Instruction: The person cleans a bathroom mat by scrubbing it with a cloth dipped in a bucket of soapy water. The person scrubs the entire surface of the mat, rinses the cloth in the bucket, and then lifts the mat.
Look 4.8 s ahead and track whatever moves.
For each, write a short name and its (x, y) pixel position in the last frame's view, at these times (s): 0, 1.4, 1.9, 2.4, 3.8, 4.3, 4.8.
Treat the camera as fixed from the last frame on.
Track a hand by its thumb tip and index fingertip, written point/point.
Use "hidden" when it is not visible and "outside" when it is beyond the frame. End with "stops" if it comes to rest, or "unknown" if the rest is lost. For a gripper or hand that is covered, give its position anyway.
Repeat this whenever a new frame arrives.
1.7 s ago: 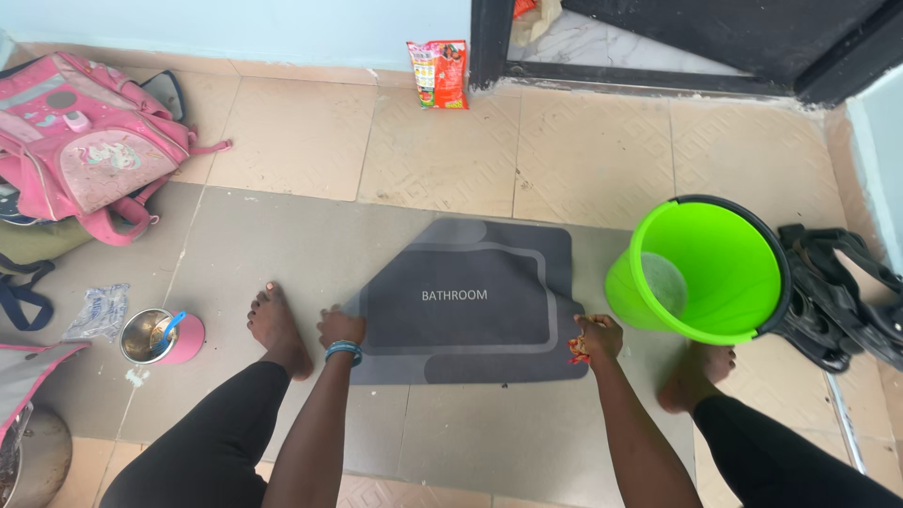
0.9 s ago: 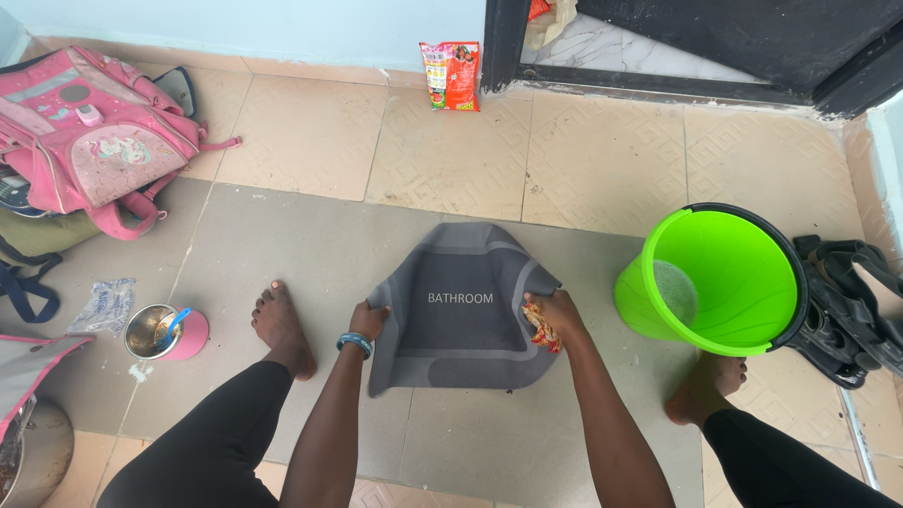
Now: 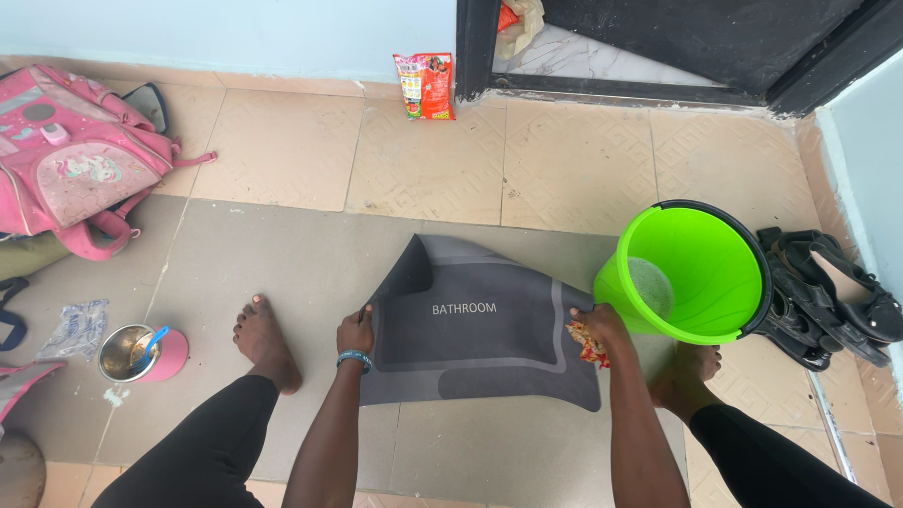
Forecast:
orange and red scrubbing cloth: (587, 343) (504, 338) (505, 338) (495, 327) (479, 293) (458, 294) (478, 296)
left hand: (368, 306)/(369, 323) (449, 394)/(433, 332) (451, 391)/(433, 332) (449, 391)/(432, 331) (449, 398)/(434, 324) stops
right hand: (568, 311)/(589, 325) (507, 349)/(511, 338) (510, 351)/(511, 334) (492, 343)/(490, 329) (486, 301)/(480, 296) (470, 312)/(463, 295) (492, 313)/(480, 297)

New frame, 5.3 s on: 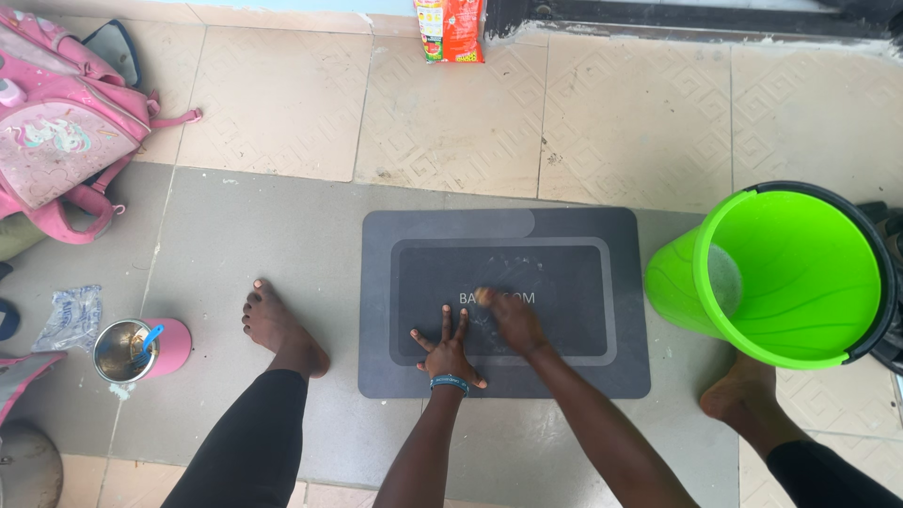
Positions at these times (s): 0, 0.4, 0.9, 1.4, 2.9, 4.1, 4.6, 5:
orange and red scrubbing cloth: (485, 296) (484, 321) (484, 300) (468, 304) (489, 300) (480, 267) (505, 272) (493, 310)
left hand: (480, 390)/(462, 308) (480, 390)/(460, 309) (479, 388)/(461, 306) (477, 387)/(460, 311) (475, 390)/(457, 307) (478, 390)/(458, 307) (477, 390)/(461, 306) (490, 370)/(458, 305)
right hand: (502, 308)/(486, 290) (492, 330)/(482, 312) (490, 315)/(491, 298) (471, 316)/(461, 301) (508, 322)/(495, 297) (492, 288)/(487, 274) (526, 290)/(514, 269) (512, 334)/(499, 308)

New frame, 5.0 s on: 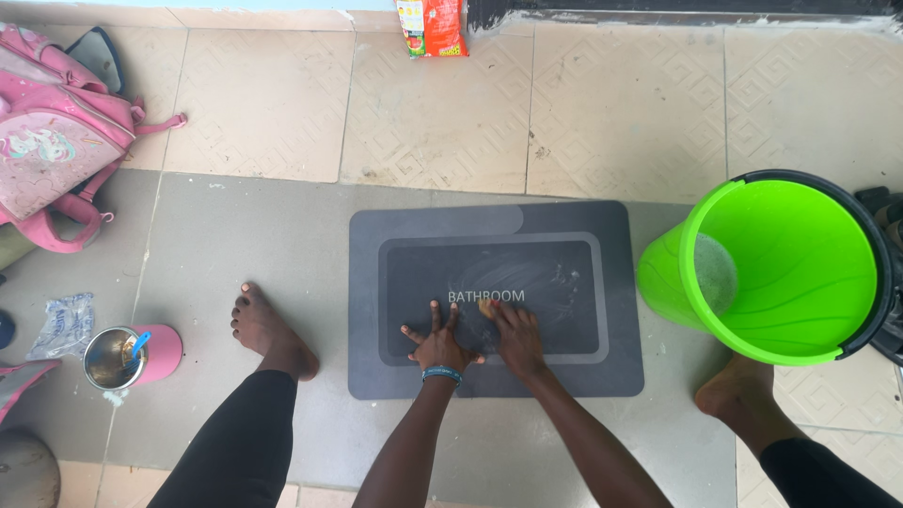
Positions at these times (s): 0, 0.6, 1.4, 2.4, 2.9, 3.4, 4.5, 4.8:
orange and red scrubbing cloth: (488, 306) (481, 310) (541, 273) (488, 342) (489, 280) (490, 257) (530, 263) (497, 335)
right hand: (507, 330)/(494, 304) (493, 326)/(486, 306) (532, 287)/(531, 278) (503, 363)/(493, 338) (502, 302)/(497, 278) (504, 276)/(494, 251) (539, 285)/(542, 260) (499, 355)/(508, 331)

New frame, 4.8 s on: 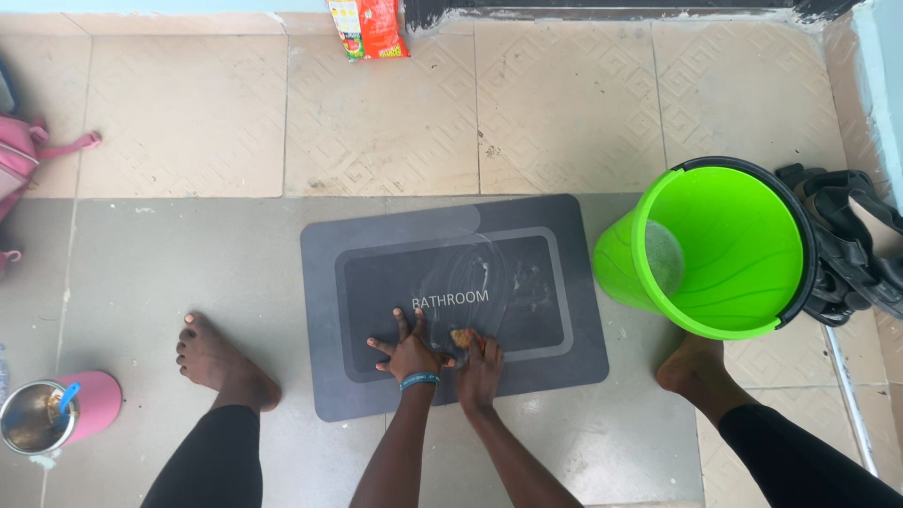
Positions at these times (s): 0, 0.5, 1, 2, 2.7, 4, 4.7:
orange and red scrubbing cloth: (463, 337) (512, 249) (493, 296) hidden (614, 263) (656, 216) (504, 297)
right hand: (467, 357)/(473, 332) (516, 257)/(517, 252) (514, 280)/(493, 285) (637, 273)/(648, 273) (604, 248)/(603, 247) (644, 204)/(656, 221) (496, 313)/(499, 287)

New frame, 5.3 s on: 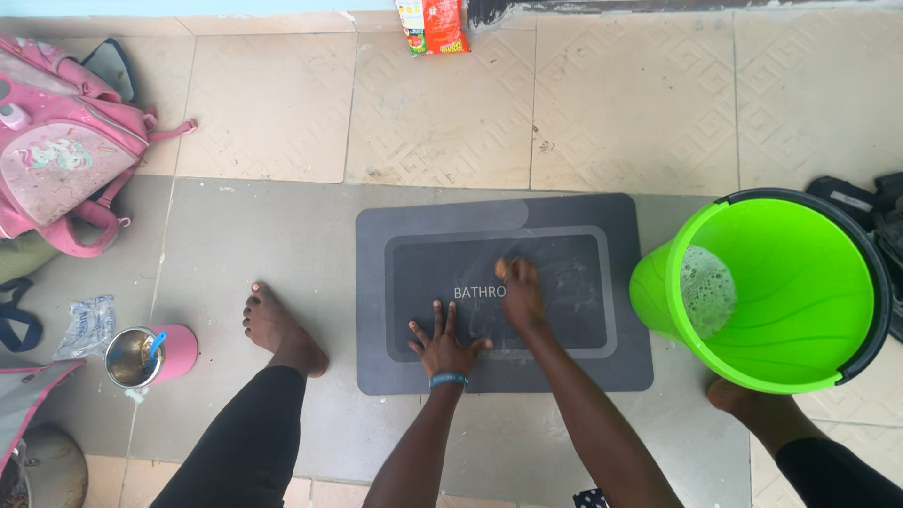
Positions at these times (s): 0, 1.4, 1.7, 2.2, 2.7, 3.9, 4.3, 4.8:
orange and red scrubbing cloth: (505, 268) (449, 295) (541, 209) (561, 229) (498, 250) (463, 224) (413, 263) (394, 233)
left hand: (492, 346)/(450, 302) (469, 331)/(441, 309) (468, 330)/(440, 309) (466, 333)/(439, 311) (463, 331)/(438, 310) (427, 328)/(388, 318) (412, 328)/(372, 321) (410, 332)/(371, 324)
right hand: (514, 283)/(506, 259) (464, 305)/(449, 288) (528, 229)/(540, 207) (559, 237)/(564, 227) (497, 257)/(504, 250) (474, 239)/(469, 217) (420, 278)/(404, 260) (404, 244)/(396, 226)

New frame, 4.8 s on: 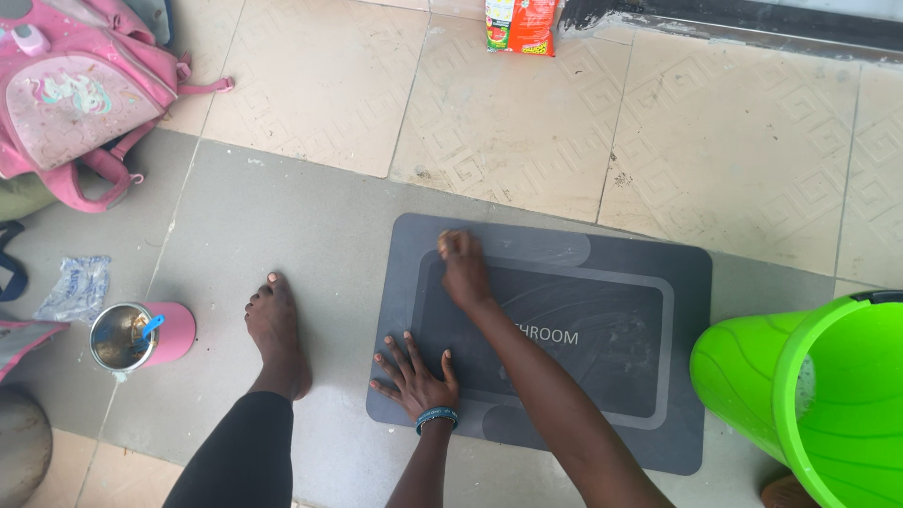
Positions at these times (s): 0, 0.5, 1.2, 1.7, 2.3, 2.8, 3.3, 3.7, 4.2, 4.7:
orange and red scrubbing cloth: (449, 241) (426, 252) (420, 235) (403, 216) (390, 309) (419, 258) (459, 265) (438, 317) (428, 253) (470, 242)
right hand: (456, 256)/(452, 234) (436, 270)/(427, 247) (426, 254)/(421, 235) (406, 232)/(402, 208) (402, 323)/(385, 313) (432, 276)/(417, 254) (470, 278)/(458, 257) (446, 330)/(436, 313) (435, 269)/(429, 245) (466, 240)/(468, 233)

